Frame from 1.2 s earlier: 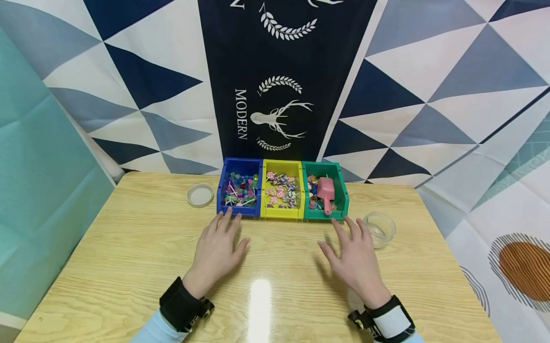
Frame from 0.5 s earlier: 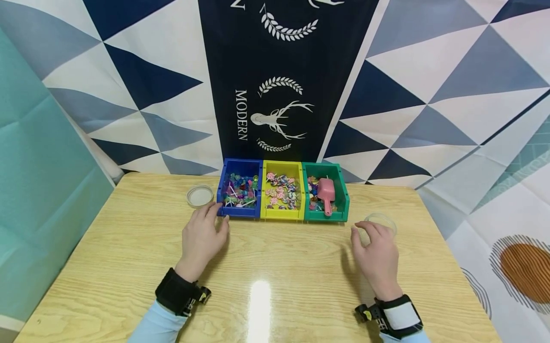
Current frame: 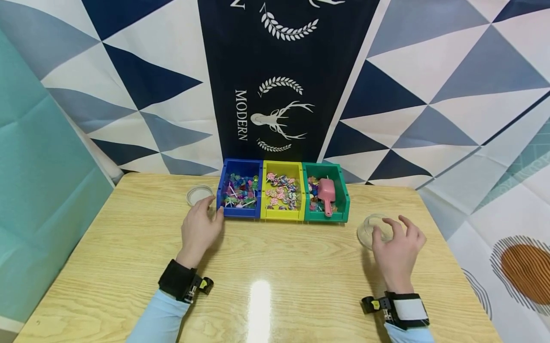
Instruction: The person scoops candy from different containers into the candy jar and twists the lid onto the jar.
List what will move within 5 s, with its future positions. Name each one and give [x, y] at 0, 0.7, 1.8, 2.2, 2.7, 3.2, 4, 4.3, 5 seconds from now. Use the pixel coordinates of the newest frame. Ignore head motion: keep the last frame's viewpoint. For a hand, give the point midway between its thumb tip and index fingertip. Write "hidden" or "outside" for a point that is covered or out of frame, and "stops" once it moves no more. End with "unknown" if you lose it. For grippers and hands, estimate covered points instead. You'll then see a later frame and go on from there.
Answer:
clear plastic candy jar: [376, 232] [375, 232] [369, 236] [364, 239] [359, 241] [353, 242] [340, 246] [336, 247] [328, 250]
left hand: [227, 203] [230, 189] stops
right hand: [390, 225] [385, 224] [381, 227] [375, 230] [369, 232] [362, 234] [347, 237] [344, 239] [335, 243]

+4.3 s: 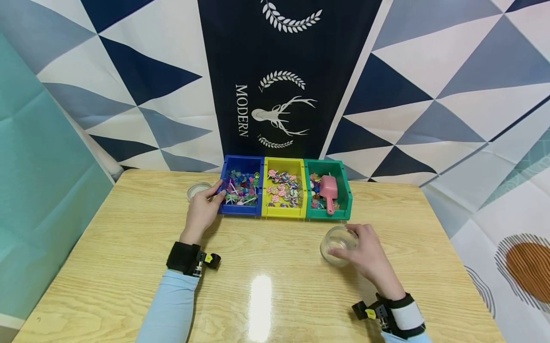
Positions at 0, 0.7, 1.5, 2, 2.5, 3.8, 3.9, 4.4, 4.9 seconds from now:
clear plastic candy jar: [339, 246] [330, 249] [322, 252] [314, 257] [306, 260] [274, 262] stops
right hand: [346, 237] [337, 241] [329, 246] [321, 250] [312, 254] [279, 258] [278, 257] [327, 216] [336, 200]

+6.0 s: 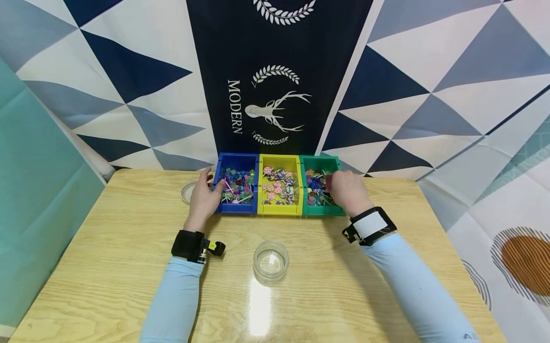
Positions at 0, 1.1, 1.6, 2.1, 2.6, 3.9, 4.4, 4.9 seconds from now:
pink plastic scoop: [330, 184] [325, 180] [326, 185] [325, 185] [324, 186] [315, 183] [317, 186] [319, 185]

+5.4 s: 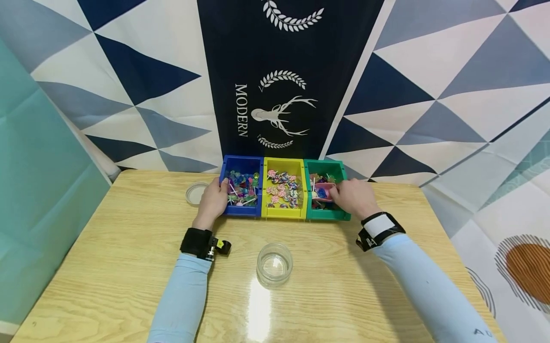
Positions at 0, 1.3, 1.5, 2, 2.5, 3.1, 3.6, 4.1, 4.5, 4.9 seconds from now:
pink plastic scoop: [324, 192] [331, 192] [332, 192] [330, 191] [313, 210] [293, 245] [289, 253] [287, 256] [287, 258] [293, 247]
scoopful of red and blue lollipops: [321, 192] [329, 192] [329, 191] [326, 191] [308, 210] [289, 248] [285, 256] [280, 261] [275, 266] [275, 266]
right hand: [348, 194] [359, 198] [360, 199] [357, 199] [343, 214] [323, 244] [315, 250] [313, 251] [314, 252] [317, 244]

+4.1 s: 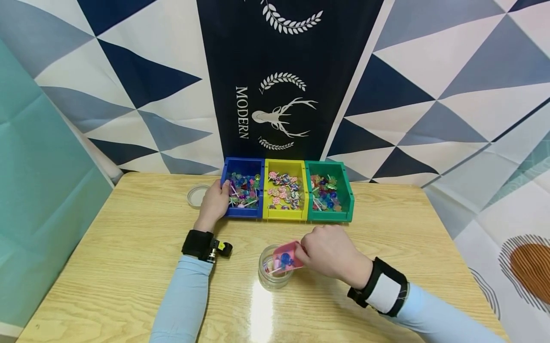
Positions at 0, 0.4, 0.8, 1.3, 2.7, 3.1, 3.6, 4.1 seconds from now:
pink plastic scoop: [288, 257] [288, 259] [294, 248] [316, 205] [339, 200] [339, 200] [334, 202] [325, 201]
right hand: [315, 252] [316, 253] [318, 246] [341, 212] [351, 195] [350, 195] [349, 199] [346, 202]

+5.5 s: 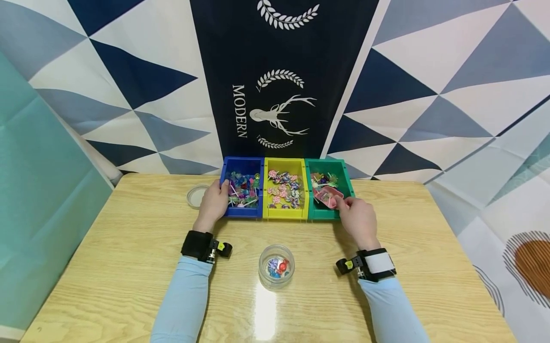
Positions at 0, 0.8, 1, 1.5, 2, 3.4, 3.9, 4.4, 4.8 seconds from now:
pink plastic scoop: [329, 197] [336, 195] [337, 194] [326, 199] [305, 233] [291, 254] [289, 255] [328, 210] [341, 199]
scoopful of orange and green lollipops: [327, 196] [335, 194] [335, 193] [318, 197] [296, 237] [283, 254] [274, 264] stops
right hand: [349, 205] [357, 202] [358, 201] [349, 204] [334, 232] [310, 252] [309, 252] [350, 213] [361, 202]

